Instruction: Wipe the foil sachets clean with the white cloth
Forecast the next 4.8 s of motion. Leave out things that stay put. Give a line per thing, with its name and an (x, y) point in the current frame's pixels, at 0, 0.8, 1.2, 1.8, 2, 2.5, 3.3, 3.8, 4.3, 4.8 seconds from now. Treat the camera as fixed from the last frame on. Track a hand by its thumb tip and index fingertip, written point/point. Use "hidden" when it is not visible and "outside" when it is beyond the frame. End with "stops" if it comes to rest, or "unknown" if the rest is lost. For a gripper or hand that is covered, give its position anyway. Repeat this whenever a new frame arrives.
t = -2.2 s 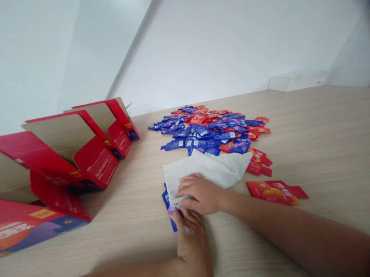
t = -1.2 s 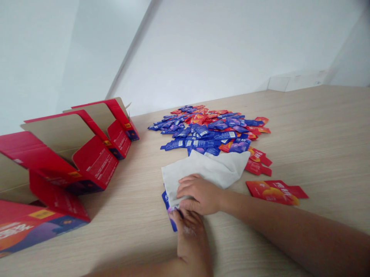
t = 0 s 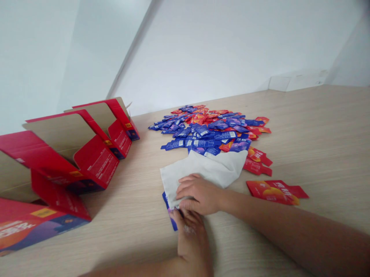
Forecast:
right hand: (179, 207)/(177, 205) (180, 205)/(177, 202) (180, 208)/(177, 203) (179, 202)/(178, 196) (180, 203)/(177, 196) (179, 205)/(177, 198) stops

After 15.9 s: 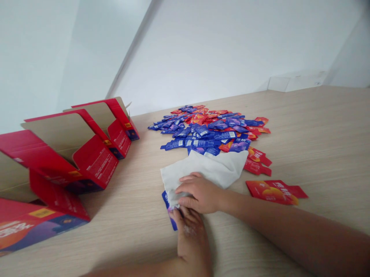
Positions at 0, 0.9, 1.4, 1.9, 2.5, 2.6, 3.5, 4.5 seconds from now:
right hand: (179, 203)/(175, 197) (179, 203)/(175, 194) (180, 215)/(171, 202) (179, 204)/(174, 195) (178, 207)/(173, 197) (179, 205)/(174, 195) (178, 202)/(176, 193) (180, 206)/(175, 199)

